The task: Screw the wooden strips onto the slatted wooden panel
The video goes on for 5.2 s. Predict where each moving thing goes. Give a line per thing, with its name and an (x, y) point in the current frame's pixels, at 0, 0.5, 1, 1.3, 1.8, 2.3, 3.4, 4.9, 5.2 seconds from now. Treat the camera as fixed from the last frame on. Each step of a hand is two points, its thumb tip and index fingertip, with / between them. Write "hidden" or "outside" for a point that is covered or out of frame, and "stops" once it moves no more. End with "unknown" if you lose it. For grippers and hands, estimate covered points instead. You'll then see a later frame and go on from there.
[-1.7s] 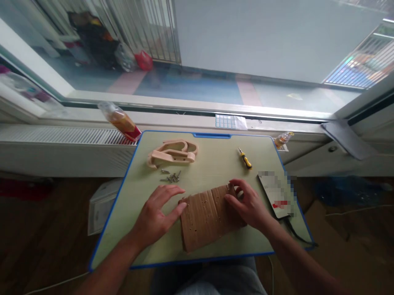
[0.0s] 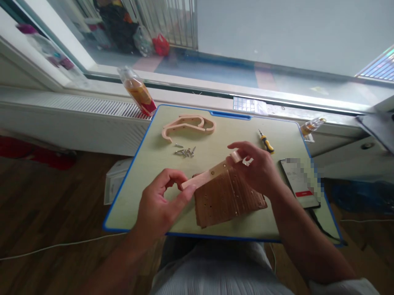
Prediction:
slatted brown wooden panel: (229, 197) (229, 197) (229, 197) (229, 197) (222, 200) (223, 200) (252, 246) stops
curved wooden strip with holes: (212, 173) (212, 187) (216, 195) (212, 198) (214, 199) (213, 199) (218, 206) stops
yellow and black screwdriver: (266, 142) (266, 142) (266, 142) (266, 142) (266, 142) (266, 142) (264, 138) (241, 188) (242, 187)
left hand: (190, 185)/(185, 183) (188, 203)/(189, 192) (211, 237)/(209, 228) (208, 241)/(213, 239) (208, 224)/(204, 208) (211, 221)/(209, 206) (202, 148)/(199, 145) (204, 189)/(201, 184) (210, 193)/(205, 188)
right hand: (230, 158)/(228, 151) (237, 188)/(230, 176) (228, 170)/(232, 163) (212, 171)/(211, 166) (211, 173)/(207, 168) (214, 173)/(210, 167) (264, 145)/(269, 141) (239, 204)/(237, 193) (241, 203)/(239, 194)

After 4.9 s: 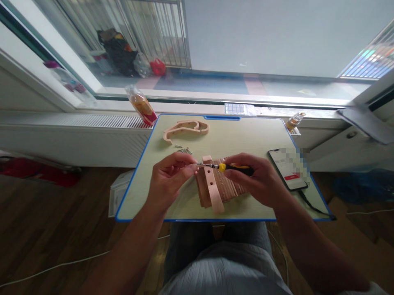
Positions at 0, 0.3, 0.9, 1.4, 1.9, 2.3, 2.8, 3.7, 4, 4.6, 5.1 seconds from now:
yellow and black screwdriver: (229, 167) (230, 167) (231, 168) (231, 167) (228, 153) (222, 155) (223, 158) (223, 159) (223, 157) (220, 159) (219, 158)
small metal screw: (199, 165) (202, 166) (202, 166) (205, 168) (213, 170) (211, 170) hidden hidden hidden hidden hidden
left hand: (198, 167)/(195, 163) (203, 169)/(199, 166) (202, 169)/(199, 165) (203, 171)/(203, 171) (211, 172)/(213, 171) (209, 172)/(211, 170) (209, 173)/(209, 170) (205, 173)/(208, 171) (206, 173)/(209, 171) (207, 177)/(205, 172) (207, 178)/(205, 170)
right hand: (225, 174)/(224, 168) (226, 172)/(226, 168) (227, 172)/(226, 170) (231, 172)/(236, 166) (220, 162)/(220, 158) (215, 163)/(215, 161) (209, 167)/(210, 170) (206, 170)/(208, 170) stops

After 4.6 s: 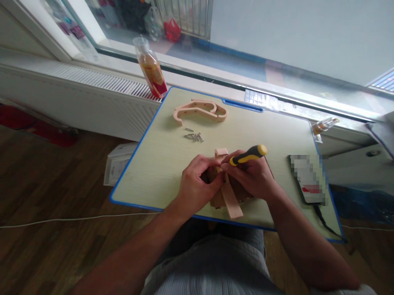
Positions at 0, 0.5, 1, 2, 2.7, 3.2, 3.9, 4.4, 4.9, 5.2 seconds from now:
slatted brown wooden panel: (236, 186) (236, 186) (236, 186) (236, 186) (236, 186) (240, 181) (241, 179) (241, 166) (245, 167) (245, 167)
curved wooden strip with holes: (226, 185) (226, 187) (227, 187) (228, 187) (228, 188) (226, 184) (226, 182) (227, 164) stops
yellow and black screwdriver: (244, 157) (244, 154) (244, 154) (245, 156) (245, 159) (240, 156) (236, 154) (234, 133) (239, 132) (239, 131)
left hand: (223, 173)/(221, 167) (222, 174)/(221, 165) (223, 174)/(220, 168) (222, 174)/(219, 167) (223, 176)/(221, 165) (220, 173)/(219, 173) (219, 170)/(219, 173) (219, 151)/(219, 148) (256, 133)/(258, 123) (250, 129)/(251, 120)
right hand: (222, 169)/(224, 171) (223, 167)/(224, 169) (225, 166)/(227, 172) (225, 167)/(228, 173) (225, 169)/(225, 170) (221, 167)/(225, 173) (219, 168)/(225, 172) (221, 145)/(225, 148) (220, 145)/(228, 152) (230, 155)/(226, 147)

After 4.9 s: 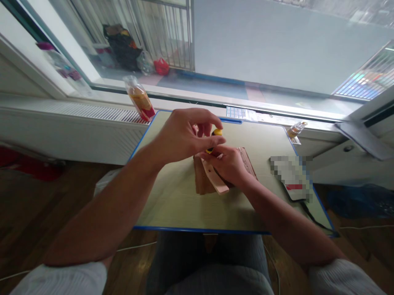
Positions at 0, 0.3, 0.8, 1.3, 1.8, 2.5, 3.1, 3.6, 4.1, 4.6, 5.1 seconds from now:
left hand: (223, 139)/(223, 131) (219, 137)/(219, 130) (211, 133)/(217, 128) (210, 133)/(208, 128) (205, 167)/(210, 143) (206, 166)/(212, 144) (206, 166)/(210, 144) (207, 166)/(209, 147) stops
right hand: (201, 155)/(210, 161) (211, 164)/(208, 156) (206, 167)/(207, 159) (204, 143)/(204, 131) (205, 136)/(203, 131) (208, 140)/(207, 137) (209, 143)/(204, 134) (205, 141)/(203, 132) (205, 140)/(199, 131) (202, 141)/(200, 136) (207, 146)/(203, 140)

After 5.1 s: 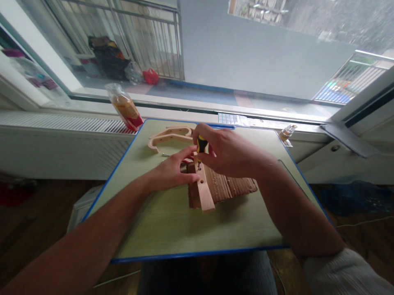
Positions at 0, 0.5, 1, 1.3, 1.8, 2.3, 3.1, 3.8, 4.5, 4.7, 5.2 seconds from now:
right hand: (201, 155)/(195, 148) (197, 153)/(191, 147) (194, 153)/(191, 148) (195, 155)/(189, 153) (198, 155)/(191, 151) (201, 152)/(193, 146) (193, 155)/(184, 142) (201, 153)/(191, 141) (199, 149)/(192, 143) (198, 146)/(198, 140) (203, 151)/(200, 148)

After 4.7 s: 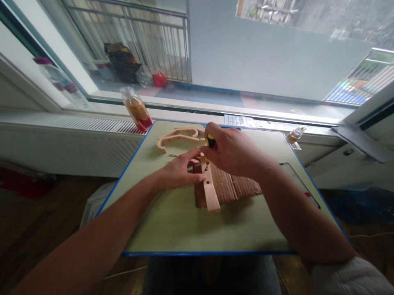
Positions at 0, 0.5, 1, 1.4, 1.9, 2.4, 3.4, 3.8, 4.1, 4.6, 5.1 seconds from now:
right hand: (206, 147)/(205, 141) (210, 152)/(208, 149) (208, 152)/(203, 144) (204, 148)/(205, 141) (208, 151)/(198, 141) (209, 153)/(200, 143) (211, 151)/(200, 140) (208, 152)/(203, 142) (210, 152)/(198, 143) (211, 155)/(206, 149) (209, 150)/(212, 146)

